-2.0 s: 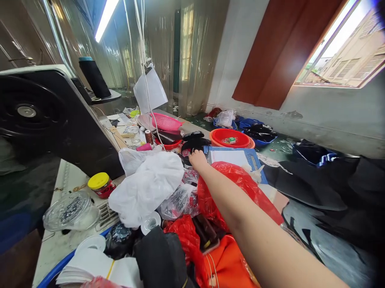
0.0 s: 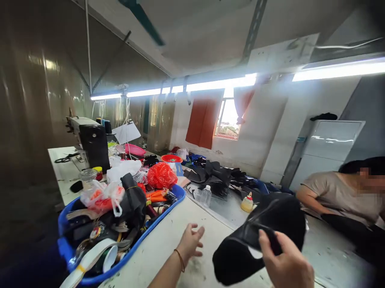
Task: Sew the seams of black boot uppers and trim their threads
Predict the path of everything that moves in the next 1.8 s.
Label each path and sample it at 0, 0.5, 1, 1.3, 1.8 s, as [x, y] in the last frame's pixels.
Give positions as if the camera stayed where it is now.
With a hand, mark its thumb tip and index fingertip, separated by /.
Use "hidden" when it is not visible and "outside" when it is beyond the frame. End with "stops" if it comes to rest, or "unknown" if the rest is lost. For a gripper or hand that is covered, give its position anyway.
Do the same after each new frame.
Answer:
black boot upper: [262, 236] outside outside outside hidden
left hand: [204, 228]/[203, 232] outside outside outside unknown

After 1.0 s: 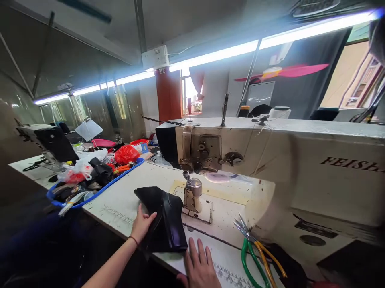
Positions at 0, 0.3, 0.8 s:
black boot upper: [164, 220] [164, 223] [177, 206]
left hand: [153, 211]/[140, 202] [158, 190]/[157, 188] [185, 190]/[184, 190]
right hand: [177, 271]/[184, 249] [193, 261]/[190, 263] [185, 198]/[188, 209]

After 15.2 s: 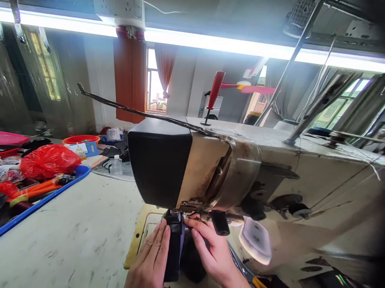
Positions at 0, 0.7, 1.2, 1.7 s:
black boot upper: [177, 248] [177, 242] [178, 241] [183, 241]
right hand: [193, 232]/[184, 223] [192, 228]/[181, 221] [192, 229]/[185, 223] [178, 248]/[170, 238]

